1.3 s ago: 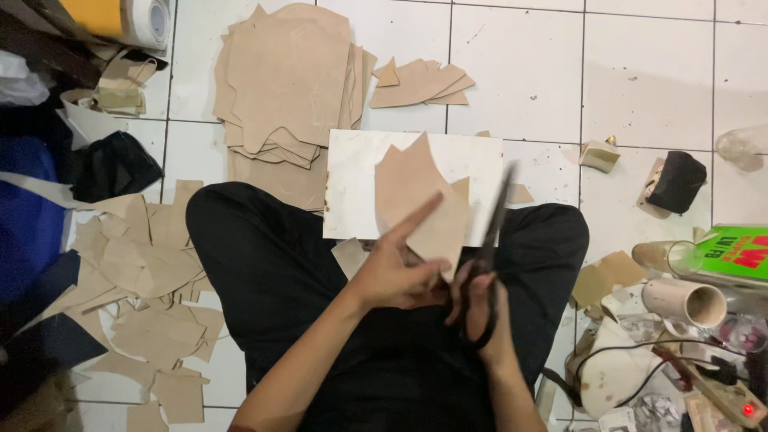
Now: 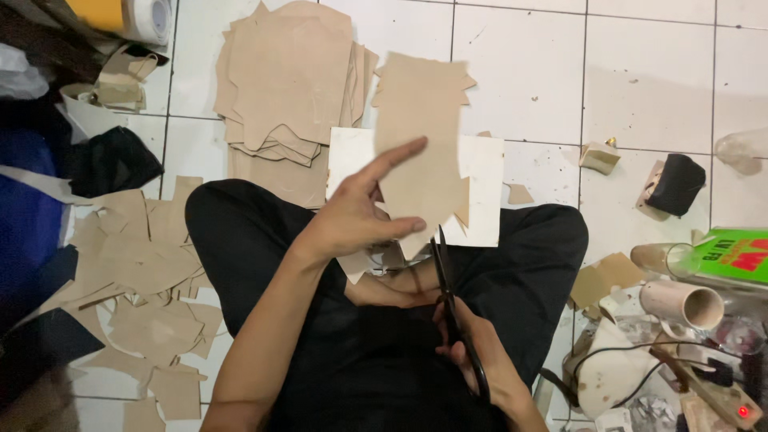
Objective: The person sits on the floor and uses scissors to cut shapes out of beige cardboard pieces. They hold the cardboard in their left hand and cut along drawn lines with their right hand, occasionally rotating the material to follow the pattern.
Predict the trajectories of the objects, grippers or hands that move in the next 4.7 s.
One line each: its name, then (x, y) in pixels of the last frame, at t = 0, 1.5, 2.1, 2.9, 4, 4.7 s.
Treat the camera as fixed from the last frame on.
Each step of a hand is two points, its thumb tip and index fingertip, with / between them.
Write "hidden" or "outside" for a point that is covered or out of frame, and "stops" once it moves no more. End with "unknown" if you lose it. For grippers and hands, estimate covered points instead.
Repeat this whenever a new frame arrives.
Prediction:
black scissors: (449, 300) (450, 295) (453, 301) (463, 294) (464, 281) (470, 279)
small beige cardboard pattern piece: (420, 150) (435, 183) (440, 190) (429, 204) (430, 212) (441, 224)
left hand: (421, 225)/(421, 143) (435, 243)/(441, 162) (427, 226)/(435, 166) (418, 215)/(416, 196) (441, 241)/(431, 210) (442, 254)/(433, 213)
right hand: (457, 346)/(432, 329) (453, 334)/(442, 336) (462, 330)/(441, 339) (484, 328)/(448, 339) (453, 308)/(448, 321) (476, 300)/(444, 301)

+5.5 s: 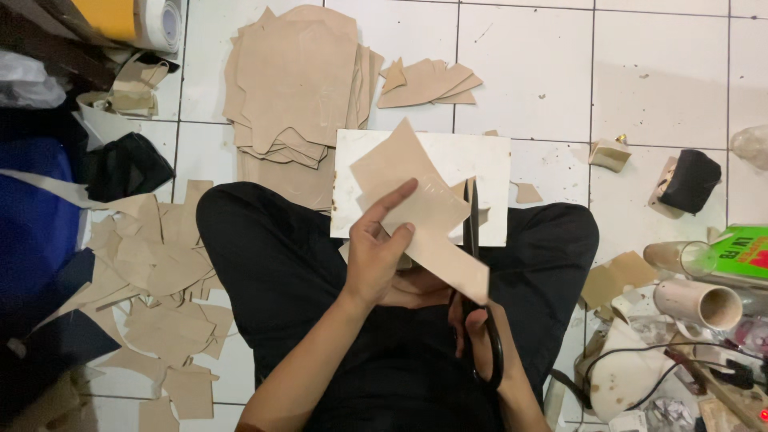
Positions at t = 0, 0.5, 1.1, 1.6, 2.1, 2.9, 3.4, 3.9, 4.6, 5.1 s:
black scissors: (473, 294) (465, 293) (466, 302) (467, 294) (467, 296) (471, 297) (465, 315) (465, 316) (462, 313) (476, 311)
small beige cardboard pattern piece: (420, 206) (411, 186) (415, 182) (427, 201) (431, 203) (436, 218) (429, 226) (427, 229) (426, 238) (450, 229)
left hand: (410, 226)/(412, 183) (421, 201)/(402, 157) (421, 199)/(413, 153) (433, 217)/(427, 171) (433, 209)/(415, 158) (435, 232)/(444, 159) (423, 239)/(467, 182) (420, 242)/(474, 196) (429, 259)/(483, 210) (447, 214)/(471, 178)
right hand: (479, 314)/(454, 331) (468, 335)/(456, 338) (458, 327)/(456, 340) (466, 325)/(452, 337) (445, 312)/(452, 333) (480, 337)/(458, 349) (481, 359)/(468, 360) (468, 351)/(473, 366) (471, 343)/(467, 357) (494, 343)/(474, 360)

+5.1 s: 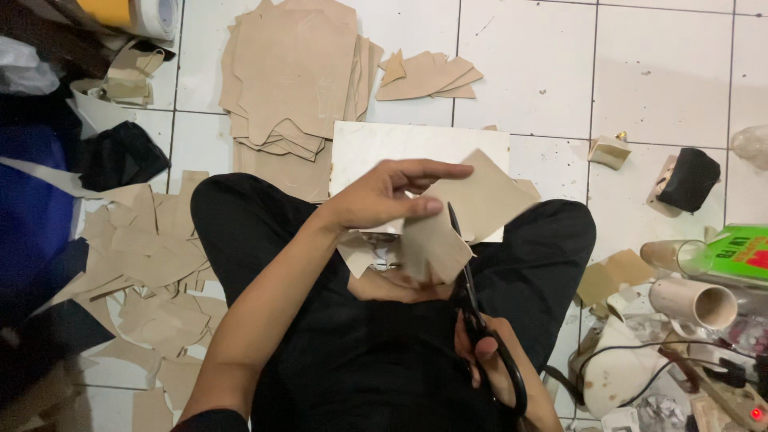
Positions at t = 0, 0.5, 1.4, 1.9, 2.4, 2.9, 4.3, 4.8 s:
black scissors: (470, 306) (474, 318) (480, 322) (477, 326) (475, 306) (457, 276) (526, 226) (584, 232)
small beige cardboard pattern piece: (446, 223) (444, 240) (465, 238) (464, 238) (466, 245) (415, 228) (446, 216) (435, 62)
left hand: (443, 207)/(468, 172) (439, 234)/(468, 185) (455, 231)/(455, 169) (455, 236)/(453, 166) (461, 242)/(461, 177) (435, 171)/(434, 182) (430, 194)/(429, 188) (462, 116)/(438, 106)
right hand: (488, 338)/(468, 355) (498, 339)/(457, 356) (468, 332)/(450, 338) (459, 320)/(444, 329) (447, 294)/(449, 316) (456, 307)/(447, 314) (465, 256)/(485, 248) (541, 234)/(546, 250)

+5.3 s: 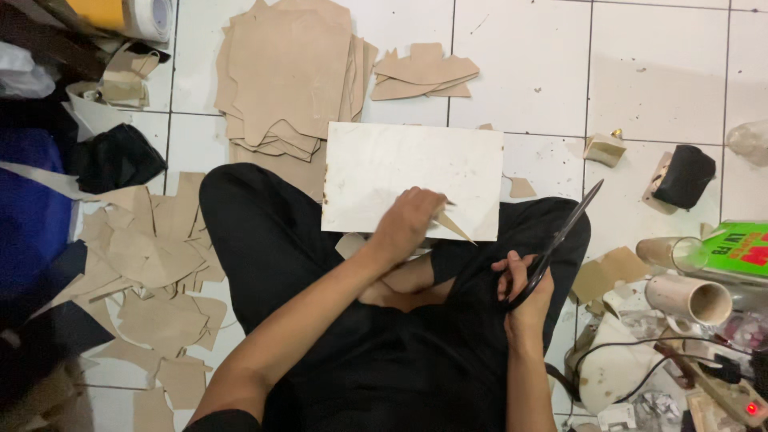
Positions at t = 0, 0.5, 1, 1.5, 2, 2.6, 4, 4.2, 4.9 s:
black scissors: (546, 254) (527, 251) (525, 233) (518, 243) (439, 251) (528, 274) (435, 284) stops
large beige cardboard sheet: (289, 71) (289, 71) (289, 71) (288, 70) (280, 47) (419, 136) (427, 155) (427, 150) (429, 148)
bunch of beige cardboard scraps: (428, 214) (386, 257) (398, 255) stops
left hand: (439, 212)/(444, 203) (408, 288)/(407, 244) (406, 190)/(424, 205) (277, 107)/(226, 112) (248, 34)/(248, 32) (392, 184)/(389, 159) (414, 208)/(416, 173) (416, 211)/(418, 177) (417, 218)/(418, 180)
right hand: (512, 253)/(518, 266) (494, 252)/(502, 263) (490, 249)/(496, 259) (475, 247)/(496, 248) (414, 288)/(429, 275) (508, 288)/(498, 280) (431, 304)/(417, 310) (431, 304)/(417, 314) (428, 305)/(424, 329)

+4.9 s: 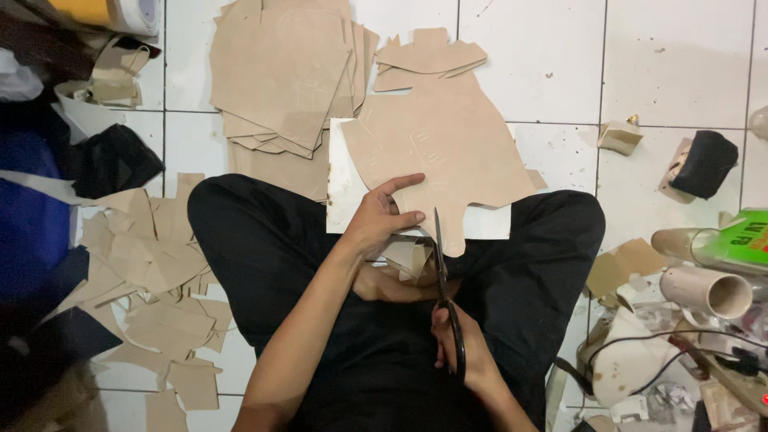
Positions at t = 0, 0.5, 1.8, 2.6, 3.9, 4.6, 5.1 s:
black scissors: (443, 288) (440, 288) (426, 280) (417, 269) (432, 244) (427, 234) (418, 220)
large beige cardboard sheet: (438, 150) (439, 154) (422, 180) (403, 187) (389, 183) (373, 175) (361, 177)
left hand: (425, 219)/(424, 179) (425, 216)/(421, 173) (408, 226)/(398, 188) (394, 226)/(381, 192) (375, 185)/(357, 139) (370, 186)/(350, 130) (375, 191)/(357, 130)
right hand: (438, 310)/(434, 332) (432, 304)/(430, 325) (417, 291)/(419, 317) (408, 282)/(412, 306) (436, 253)/(435, 281) (417, 248)/(431, 271) (417, 233)/(419, 259)

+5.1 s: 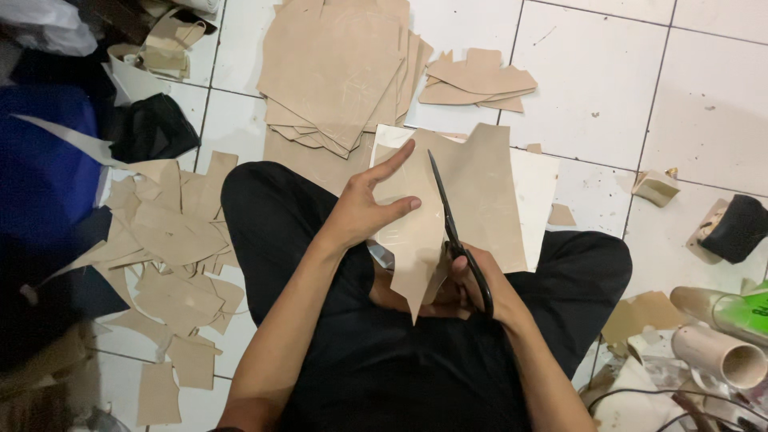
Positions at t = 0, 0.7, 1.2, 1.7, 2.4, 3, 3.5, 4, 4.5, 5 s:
black scissors: (454, 240) (454, 228) (535, 204) (523, 260) (473, 295) (476, 294) (466, 329) (468, 335) (469, 324) (472, 322)
large beige cardboard sheet: (456, 206) (512, 219) stops
narrow pointed beige cardboard piece: hidden (414, 228) (401, 259) (413, 186) (411, 182) (420, 185) (439, 167) (446, 180) (462, 206) (471, 210)
left hand: (421, 206)/(413, 143) (425, 215)/(421, 149) (366, 195)/(381, 175) (461, 219)/(449, 182) (463, 227)/(450, 179) (470, 227)/(453, 177) (441, 230)/(459, 161) (444, 240)/(464, 176) (460, 266)/(484, 194) (466, 275)/(490, 198)
right hand: (454, 254)/(446, 278) (448, 234)/(436, 260) (467, 246)/(486, 228) (517, 272)/(486, 258) (476, 337)/(441, 307) (465, 327)/(448, 323) (474, 366)/(457, 369) (486, 376)/(460, 383) (483, 369)/(452, 361) (486, 376)/(449, 360)

